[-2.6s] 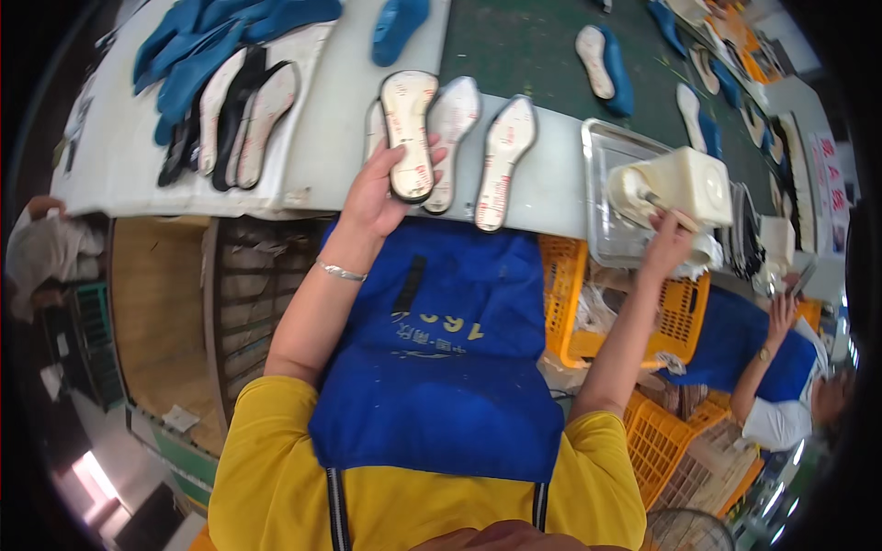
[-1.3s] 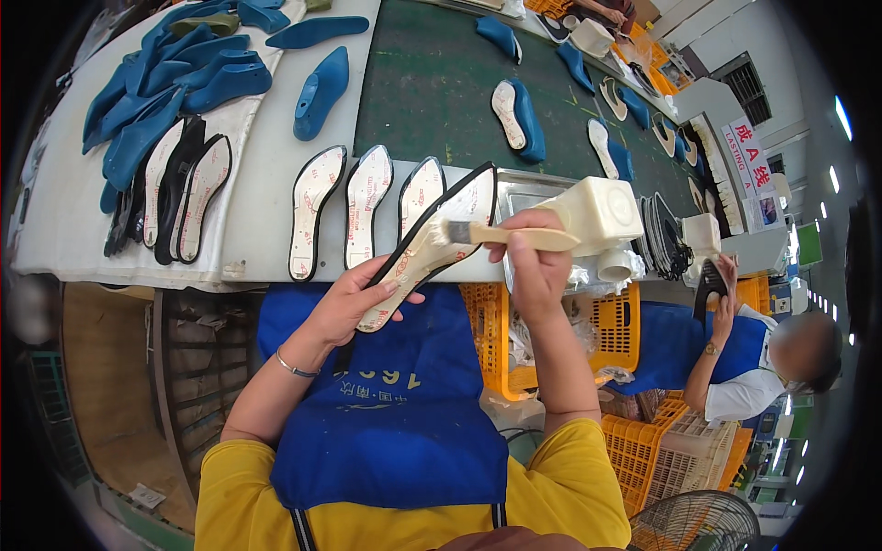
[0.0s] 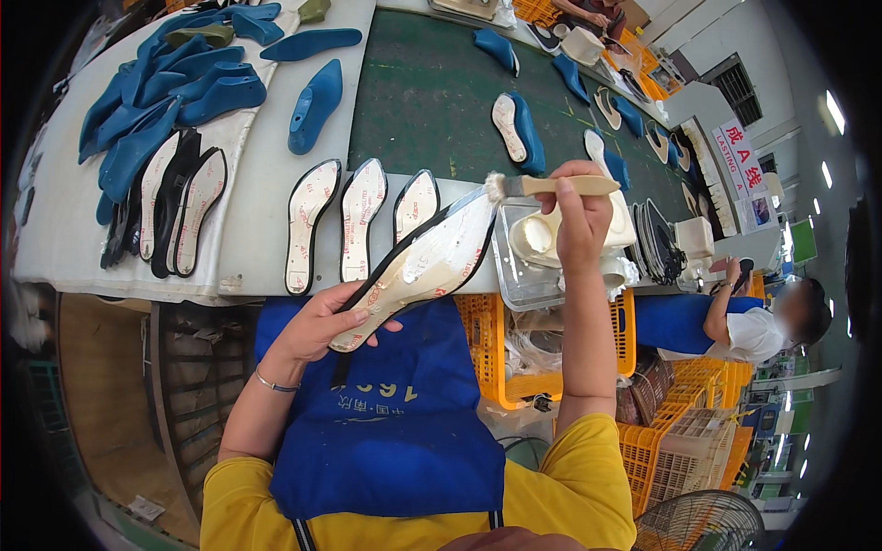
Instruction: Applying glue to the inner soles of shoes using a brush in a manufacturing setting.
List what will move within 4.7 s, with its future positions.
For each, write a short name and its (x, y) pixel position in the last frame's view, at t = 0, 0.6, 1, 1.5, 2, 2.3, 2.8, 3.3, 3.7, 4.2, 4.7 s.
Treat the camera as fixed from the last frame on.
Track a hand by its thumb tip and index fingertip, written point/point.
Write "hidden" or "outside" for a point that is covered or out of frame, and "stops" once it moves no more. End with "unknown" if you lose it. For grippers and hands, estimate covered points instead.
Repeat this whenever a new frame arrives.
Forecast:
wooden glue brush: (549, 186) (447, 275) (443, 269) (430, 271) (428, 243) (450, 211) (442, 115) (311, 100) (430, 114) (463, 116) (511, 157)
white insole with black edge: (420, 269) (402, 253) (394, 256) (389, 252) (387, 251) (388, 242) (281, 219) (213, 202) (284, 127) (371, 102) (407, 112)
blue shoe last: (316, 106) (316, 106) (316, 106) (316, 106) (316, 106) (316, 106) (316, 106) (319, 105) (401, 110) (443, 119) (443, 119)
left hand: (367, 312)/(387, 284) (379, 287)/(393, 259) (379, 283)/(392, 257) (382, 287)/(387, 257) (385, 288)/(390, 256) (375, 286)/(383, 255) (275, 271)/(283, 240) (214, 244)/(218, 225) (268, 158)/(277, 149) (362, 109)/(366, 107) (405, 131)/(401, 129)
right hand: (561, 181)/(552, 178) (456, 277)/(457, 268) (454, 270)/(452, 261) (427, 275)/(432, 267) (417, 252)/(429, 234) (445, 215)/(448, 216) (452, 89)/(449, 102) (303, 110)/(328, 97) (415, 119)/(427, 116) (453, 127)/(461, 123) (486, 148)/(485, 139)

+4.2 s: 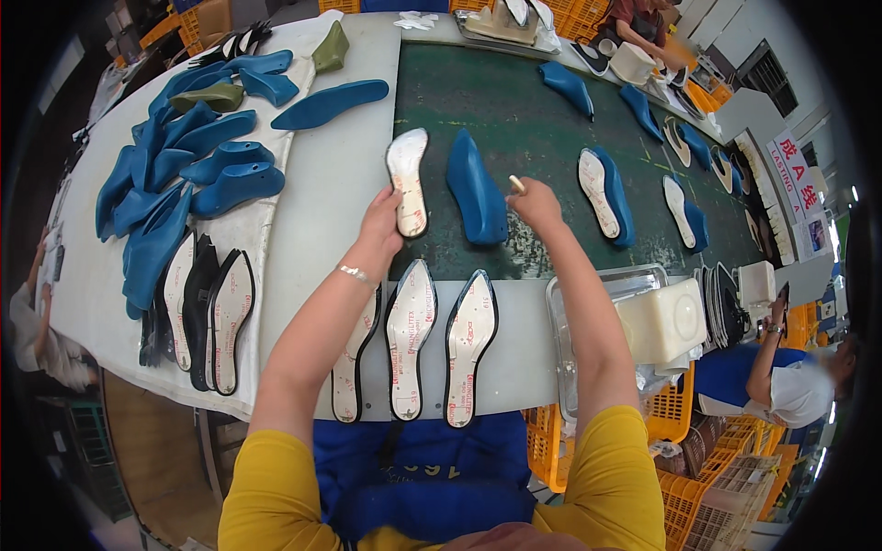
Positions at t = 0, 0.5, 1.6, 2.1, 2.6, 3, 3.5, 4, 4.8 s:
wooden glue brush: (518, 185) (584, 279) (593, 387) (643, 387) (635, 356) (631, 345) (592, 420) (598, 347) (615, 398)
white insole with black edge: (408, 179) (454, 181) (482, 238) stops
white insole with black edge: (230, 320) (230, 320) (236, 309) (257, 322) (323, 362) (430, 386) (479, 406) (484, 420) (480, 425)
left hand: (399, 189)/(403, 182) (452, 204)/(447, 199) (236, 334)/(234, 328) (250, 335)/(263, 331) (304, 377)/(330, 355) (406, 404)/(433, 381) (452, 425)/(476, 406) (451, 444)/(472, 423) (439, 453)/(464, 434)
right hand: (508, 200)/(516, 193) (553, 269)/(552, 253) (599, 389)/(600, 376) (656, 392)/(650, 379) (637, 355)/(635, 350) (632, 340)/(626, 342) (605, 420)/(594, 409) (605, 344)/(598, 339) (623, 393)/(615, 388)

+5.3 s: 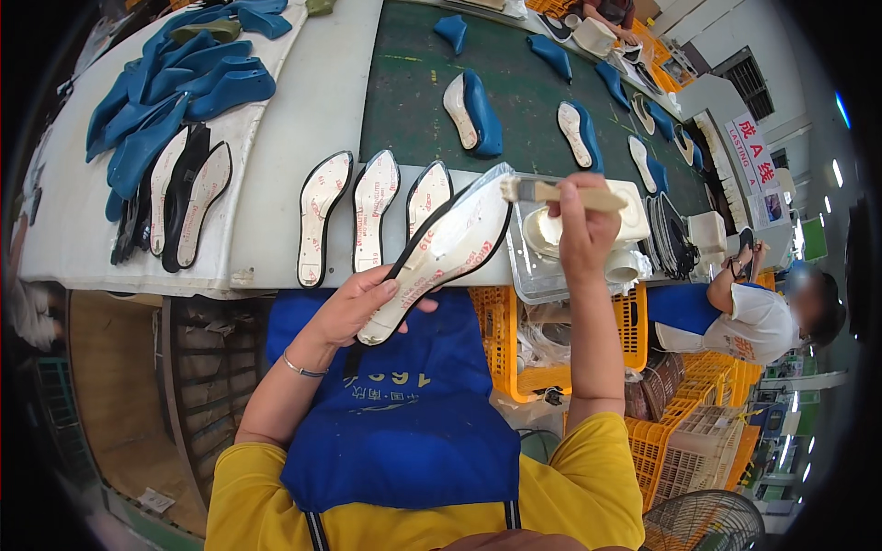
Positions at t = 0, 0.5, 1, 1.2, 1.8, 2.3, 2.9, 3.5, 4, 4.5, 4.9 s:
wooden glue brush: (558, 194) (495, 248) (485, 245) (469, 252) (500, 188) (508, 202) (554, 146) (574, 231) stops
white insole with black edge: (444, 252) (427, 250) (428, 252) (426, 249) (431, 249) (425, 243) (423, 246) (404, 224) (413, 232) (422, 242) (430, 251)
small clear plastic sleeve: hidden hidden hidden hidden hidden hidden hidden hidden hidden (583, 310) (585, 329)
left hand: (400, 283)/(426, 273) (402, 264)/(429, 256) (401, 266)/(428, 258) (401, 269)/(422, 251) (402, 269)/(427, 255) (387, 269)/(416, 262) (375, 274)/(403, 268) (387, 248)/(399, 232) (397, 246)/(413, 236) unknown
right hand: (563, 188)/(559, 187) (506, 246)/(505, 239) (496, 239)/(496, 234) (469, 246)/(476, 240) (504, 176)/(505, 178) (504, 199)/(501, 199) (558, 138)/(551, 141) (566, 229)/(581, 227) (592, 303)/(594, 302) (591, 306)/(589, 303) (585, 331)/(588, 331)

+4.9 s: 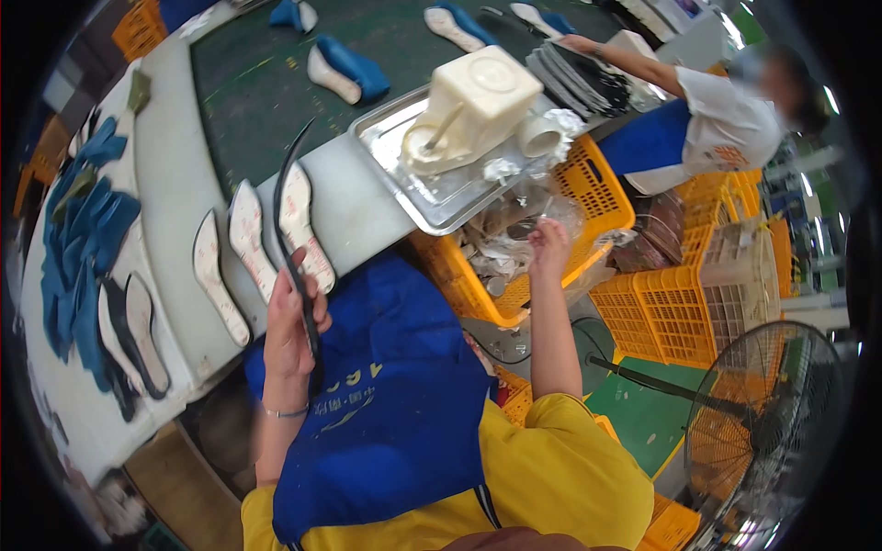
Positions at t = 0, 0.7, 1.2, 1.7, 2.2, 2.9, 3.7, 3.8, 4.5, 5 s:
white insole with black edge: (291, 262) (207, 276) (225, 275) (219, 274) (199, 300) (190, 312) (187, 309) (188, 307) (209, 300) (216, 294)
small clear plastic sleeve: (540, 220) (292, 298) (290, 288) (294, 317) (303, 326) (307, 369) (317, 363) (321, 363) (291, 386) (296, 362)
left hand: (296, 292)/(304, 251) (261, 309)/(247, 265) (285, 314)/(271, 270) (282, 315)/(263, 272) (213, 311)/(237, 276) (191, 325)/(220, 277) (192, 331)/(215, 278) (190, 329)/(219, 276) (234, 318)/(250, 273) (244, 321)/(266, 272)
right hand: (541, 222)/(544, 220) (314, 304)/(300, 283) (304, 253)/(294, 234) (293, 316)/(276, 290) (311, 305)/(309, 315) (302, 338)/(300, 348) (301, 331)/(297, 340) (305, 329)/(299, 341) (295, 370)/(289, 372) (292, 343)/(289, 326)

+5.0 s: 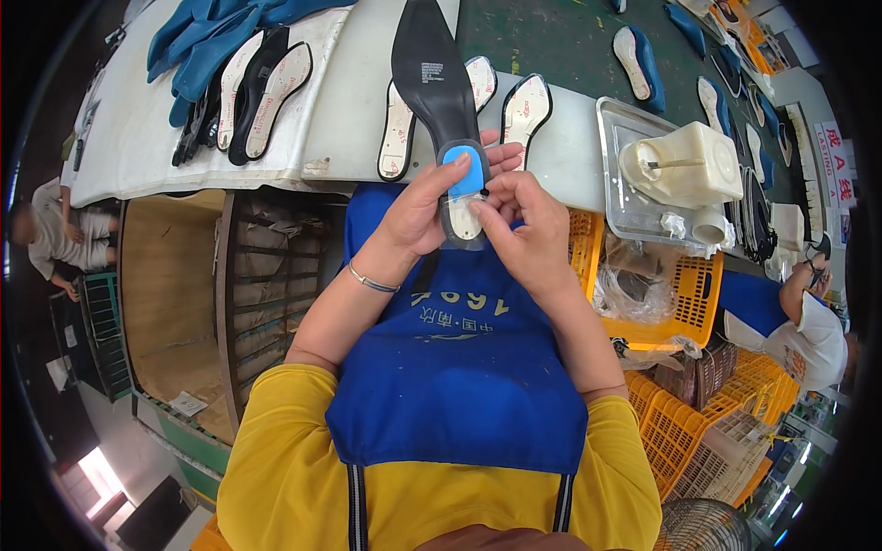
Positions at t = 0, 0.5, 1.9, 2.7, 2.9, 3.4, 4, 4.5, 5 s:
white insole with black edge: (444, 110) (475, 128) (462, 82) (528, 88) (510, 93) (489, 95) (562, 122) (607, 113) outside
small clear plastic sleeve: (466, 229) (491, 238) (514, 193) hidden hidden hidden hidden hidden hidden
blue shoe last: (211, 56) (211, 56) (211, 56) (211, 59) (221, 55) (212, 31) outside (529, 22) (553, 31)
left hand: (465, 153)/(498, 136) (453, 159)/(496, 154) (501, 168)/(494, 126) (195, 72)/(175, 82) (201, 77)/(194, 85) (191, 44)/(189, 53) (510, 6)/outside (517, 63)/(536, 46) (391, 41)/(393, 26)
right hand: (477, 209)/(493, 193) (492, 205)/(496, 193) (510, 186)/(510, 171) (580, 168)/(582, 153) (567, 167)/(568, 156) (552, 166)/(553, 160) (603, 228)/(608, 222) (624, 210)/(628, 207) (578, 37)/(572, 15)

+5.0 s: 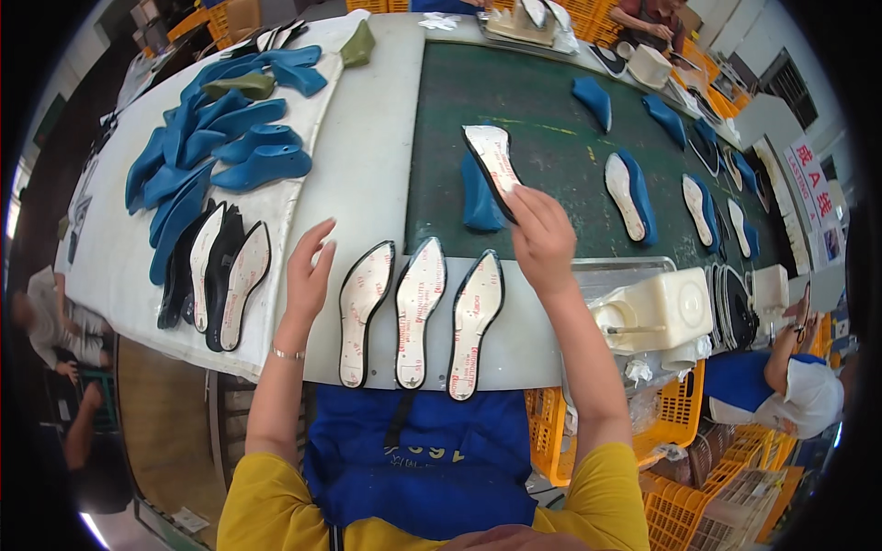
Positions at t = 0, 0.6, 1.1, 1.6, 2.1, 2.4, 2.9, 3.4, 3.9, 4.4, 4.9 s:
wooden glue brush: (631, 329) (631, 329) (631, 329) (631, 329) (632, 325) (638, 327) (634, 357) (531, 418) (504, 437) (542, 385) (580, 318)
white insole with black edge: (496, 168) (461, 165) (483, 180) stops
white insole with black edge: (243, 282) (243, 282) (243, 282) (250, 273) (239, 289) (345, 340) (451, 365) (461, 384) (452, 388) (446, 389) (449, 394)
left hand: (332, 246)/(333, 224) (311, 321)/(308, 303) (310, 315)/(306, 301) (249, 302)/(228, 286) (242, 316)/(241, 302) (331, 364)/(338, 334) (429, 391)/(439, 358) (438, 415)/(454, 380) (424, 417)/(442, 384) (415, 421)/(435, 388) (409, 428)/(431, 394)
right hand: (523, 219)/(513, 197) (468, 225)/(469, 219) (490, 275)/(486, 258) (597, 374)/(606, 359) (629, 320)/(637, 314) (641, 317)/(639, 316) (641, 353)/(637, 348) (541, 407)/(536, 400) (513, 425)/(510, 414) (554, 376)/(547, 366) (589, 309)/(583, 303)

